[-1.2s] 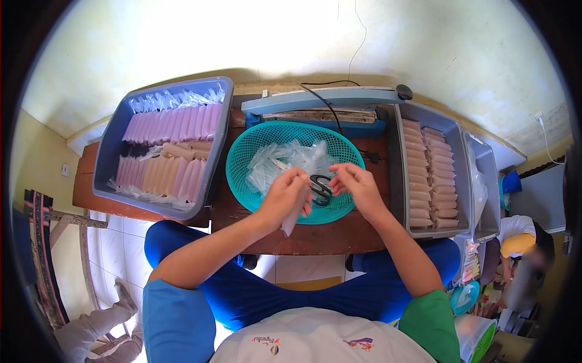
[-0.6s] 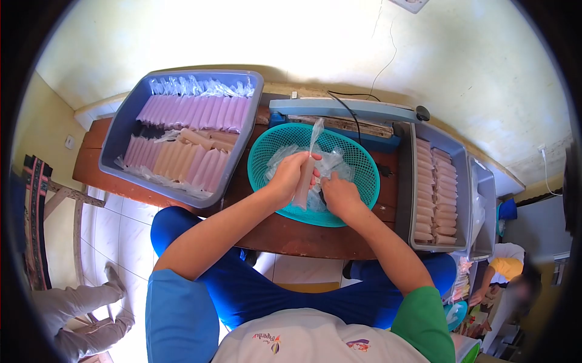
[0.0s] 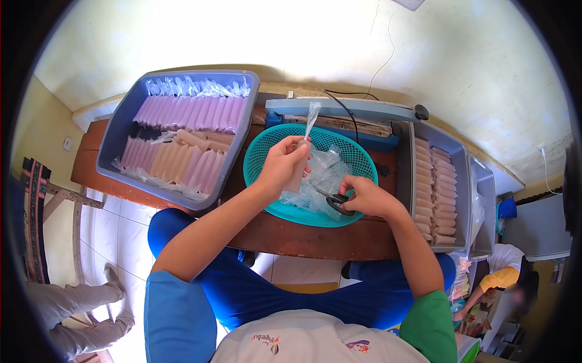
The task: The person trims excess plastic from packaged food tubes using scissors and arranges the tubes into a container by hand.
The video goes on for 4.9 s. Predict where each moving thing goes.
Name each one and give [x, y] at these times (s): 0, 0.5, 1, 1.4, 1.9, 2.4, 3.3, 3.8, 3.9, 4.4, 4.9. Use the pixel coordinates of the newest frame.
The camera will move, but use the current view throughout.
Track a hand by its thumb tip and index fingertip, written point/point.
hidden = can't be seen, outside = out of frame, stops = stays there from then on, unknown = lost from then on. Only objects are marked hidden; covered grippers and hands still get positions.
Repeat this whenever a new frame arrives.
pinkish-brown filled plastic food tube: [297, 171] [298, 168] [295, 157] [294, 159] [299, 167] [302, 170] [303, 170] [303, 169] [303, 170] [304, 168] [310, 166]
black-handled scissors: [331, 198] [344, 183] [346, 198] [347, 194] [346, 193] [346, 195] [347, 196] [347, 196] [347, 196] [348, 190] [335, 184]
left hand: [306, 145]/[311, 141] [307, 144]/[311, 140] [302, 147]/[306, 139] [304, 152]/[305, 148] [316, 166]/[315, 162] [318, 171]/[319, 168] [318, 175]/[317, 165] [318, 175]/[317, 165] [318, 175]/[317, 166] [318, 172]/[315, 161] [317, 176]/[319, 156]
right hand: [347, 207]/[344, 195] [349, 209]/[340, 178] [343, 220]/[341, 198] [344, 211]/[342, 198] [343, 210]/[341, 197] [342, 205]/[341, 199] [344, 206]/[341, 201] [344, 205]/[342, 203] [344, 205]/[342, 203] [343, 205]/[347, 195] [342, 202]/[341, 192]

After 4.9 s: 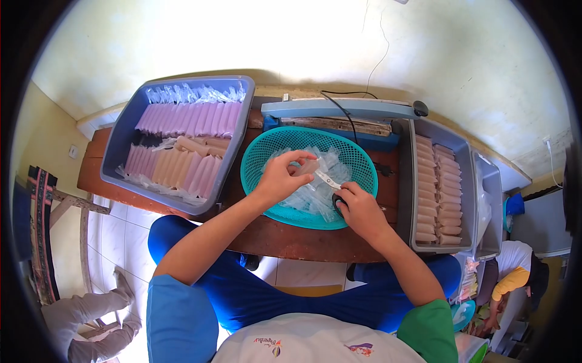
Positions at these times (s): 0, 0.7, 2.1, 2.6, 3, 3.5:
pinkish-brown filled plastic food tube: [306, 168] [375, 186] [453, 152] [452, 157] stops
black-handled scissors: [334, 186] hidden [321, 179] stops
left hand: [313, 178]/[314, 158] [383, 186]/[379, 172] [443, 147]/[444, 143] [443, 153]/[443, 148] [443, 156]/[443, 149] [442, 151]/[445, 145]
right hand: [340, 204]/[339, 194] [392, 189]/[388, 172] [461, 166]/[464, 156] [456, 169]/[459, 159] stops

